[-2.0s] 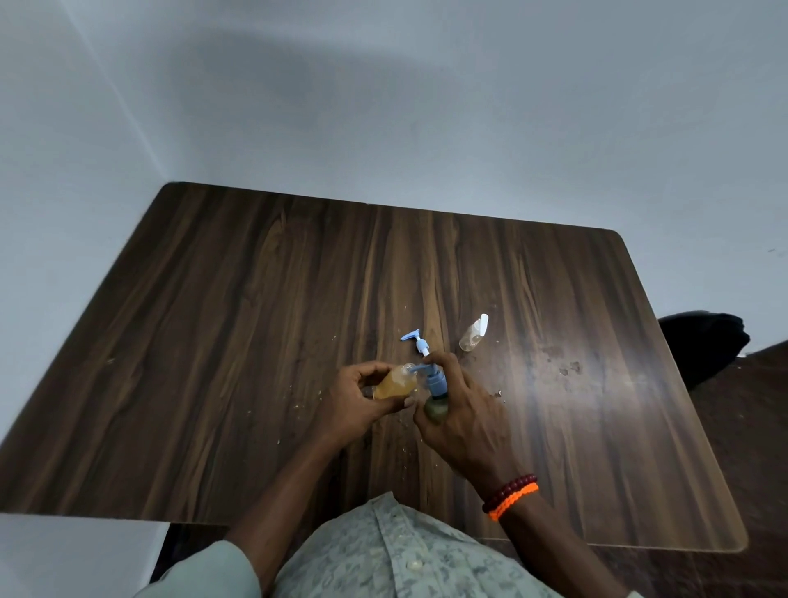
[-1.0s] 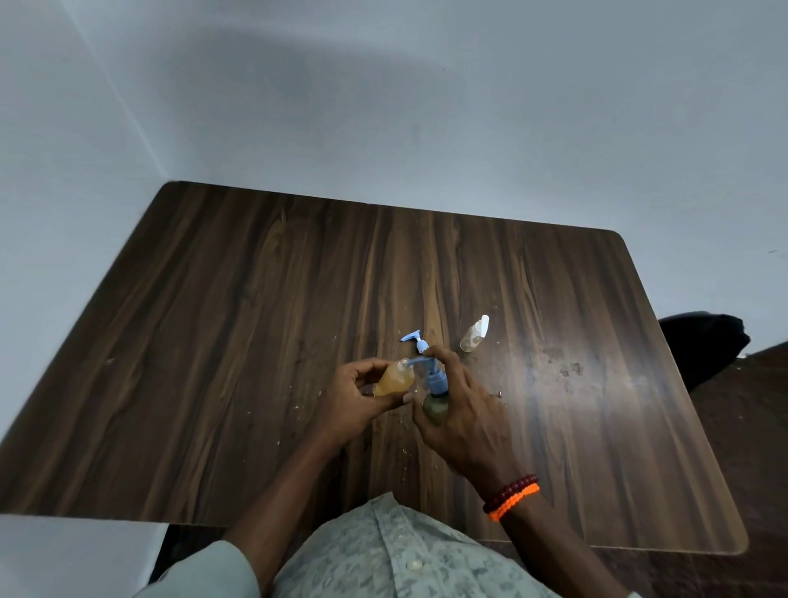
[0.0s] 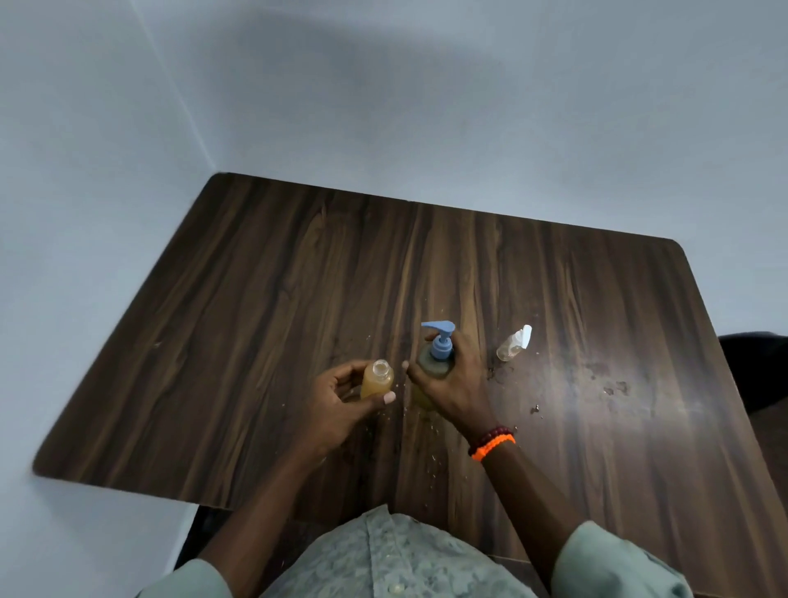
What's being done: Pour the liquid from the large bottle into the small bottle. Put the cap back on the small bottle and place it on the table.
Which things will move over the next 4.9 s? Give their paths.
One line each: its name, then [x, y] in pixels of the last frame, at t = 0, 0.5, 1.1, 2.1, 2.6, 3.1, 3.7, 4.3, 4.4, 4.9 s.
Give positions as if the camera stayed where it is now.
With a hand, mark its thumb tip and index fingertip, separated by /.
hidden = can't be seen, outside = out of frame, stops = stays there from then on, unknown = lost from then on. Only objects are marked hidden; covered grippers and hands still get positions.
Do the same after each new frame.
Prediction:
large green pump bottle: [433, 363] [393, 337] [398, 353] stops
small bottle of amber liquid: [377, 382] [356, 390] [378, 391] [430, 389] [477, 389] [481, 387] [483, 389] [484, 393] [483, 391] [487, 397]
small blue pump cap: [457, 351] [457, 351] hidden [514, 339] [541, 340] [507, 364] [504, 360] [517, 371] stops
left hand: [389, 399]/[379, 370] [368, 411]/[360, 379] [390, 415]/[383, 382] [442, 409]/[437, 374] [486, 408]/[479, 372] [494, 400]/[491, 362] [498, 405]/[491, 365] [500, 406]/[490, 367] [501, 409]/[490, 367] [498, 412]/[499, 377]
right hand: [406, 366]/[427, 344] [364, 339]/[391, 319] [395, 379]/[425, 332] [513, 345]/[516, 329] [540, 352]/[548, 324] [501, 375]/[503, 353] [503, 380]/[515, 336] [498, 389]/[506, 353] [501, 384]/[504, 361] [501, 380]/[502, 363]

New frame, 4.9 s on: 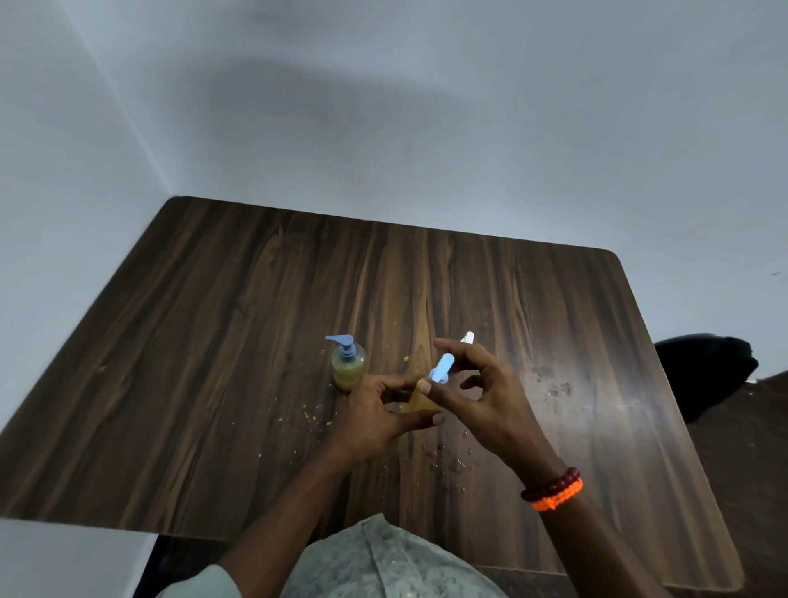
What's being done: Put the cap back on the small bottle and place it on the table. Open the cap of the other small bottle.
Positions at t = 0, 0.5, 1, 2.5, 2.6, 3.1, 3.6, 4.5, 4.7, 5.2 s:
small bottle of amber liquid: [420, 398] [414, 390] [410, 370] [412, 359] stops
small blue pump cap: [441, 370] [428, 365] [409, 358] [415, 344] stops
small clear bottle: [455, 353] [455, 353] [455, 353] [434, 423] [432, 426] [418, 441] [416, 438] [462, 460] [461, 457] [444, 445]
small white pump cap: [468, 338] [468, 338] [468, 338] [435, 387] [427, 389] [407, 408] [403, 406] [385, 417] [354, 424] [307, 402]
left hand: [434, 414]/[434, 379] [429, 400]/[427, 369] [423, 379]/[412, 356] [432, 399]/[430, 386] [435, 400]/[420, 391] [427, 412]/[411, 398] [431, 396]/[414, 393] [391, 409]/[384, 429] [362, 423]/[356, 433] [328, 394]/[304, 396]
right hand: [427, 380]/[432, 365] [419, 373]/[426, 371] [473, 413]/[484, 385] [412, 430]/[420, 418] [408, 430]/[419, 417] [395, 446]/[405, 432] [392, 441]/[410, 429] [451, 458]/[457, 473] [449, 459]/[458, 470] [429, 458]/[439, 447]

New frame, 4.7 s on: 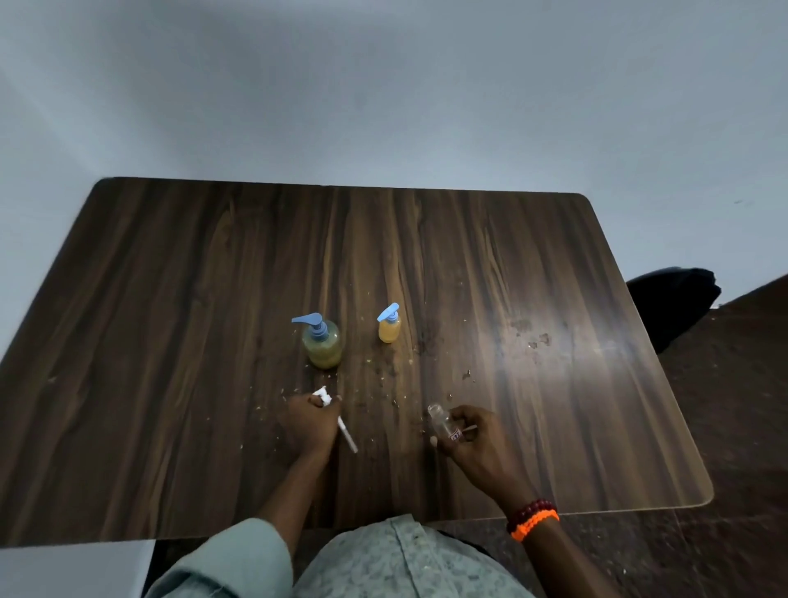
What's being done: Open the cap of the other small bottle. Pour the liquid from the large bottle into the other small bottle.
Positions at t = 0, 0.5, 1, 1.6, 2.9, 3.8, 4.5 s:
large green pump bottle: [323, 344] [323, 344] [320, 345] [322, 384] [317, 460] [309, 448] [307, 439]
small clear bottle: [445, 423] [427, 413] [434, 410] [424, 411] [399, 416] [387, 410] [381, 408]
small white pump cap: [330, 407] [274, 393] [262, 401] [243, 413] stops
left hand: [343, 400]/[339, 411] [303, 376]/[278, 382] [336, 360]/[313, 318] [354, 391]/[320, 368] [338, 394]/[357, 417] [344, 357]/[347, 414] [354, 373]/[351, 413]
right hand: [434, 425]/[443, 436] [414, 427]/[423, 415] [419, 425]/[430, 407] [410, 427]/[421, 415] [388, 432]/[393, 416] [375, 420]/[375, 398] [364, 418]/[367, 396]

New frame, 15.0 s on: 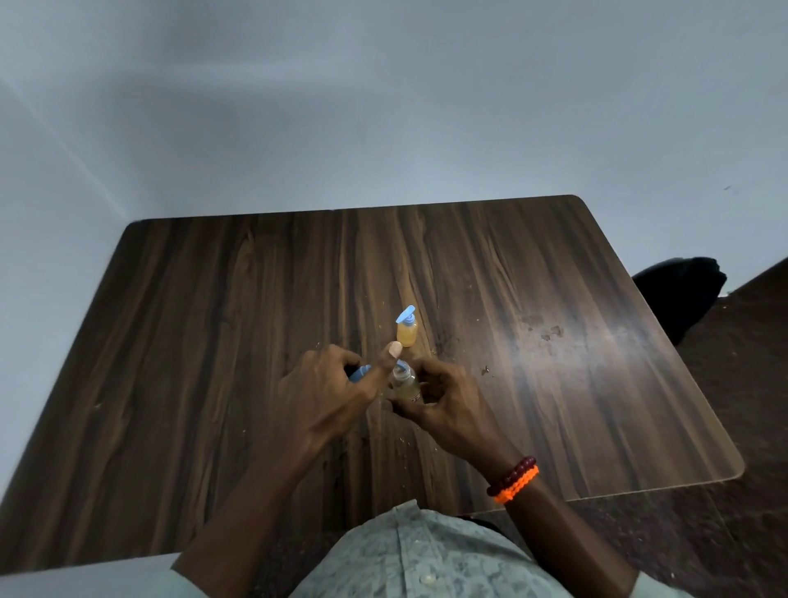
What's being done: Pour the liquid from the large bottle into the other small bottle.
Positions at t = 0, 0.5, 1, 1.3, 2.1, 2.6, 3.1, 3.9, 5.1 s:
large green pump bottle: [341, 390] [343, 393] [344, 393] [343, 394] [344, 394] [343, 394] [343, 395] [349, 432] [352, 474]
small clear bottle: [404, 383] [403, 386] [404, 389] [404, 388] [403, 388] [405, 386] [408, 384] [410, 384] [431, 391]
left hand: [393, 351]/[357, 396] [394, 357]/[361, 399] [397, 353]/[364, 398] [395, 356]/[367, 396] [397, 355]/[371, 395] [394, 351]/[374, 389] [396, 353]/[375, 392] [391, 345]/[379, 402] [391, 449]/[346, 367]
right hand: [390, 396]/[396, 373] [390, 399]/[394, 379] [390, 399]/[395, 381] [391, 399]/[396, 381] [392, 398]/[398, 379] [392, 397]/[398, 379] [393, 394]/[400, 376] [393, 395]/[400, 374] [414, 407]/[418, 388]

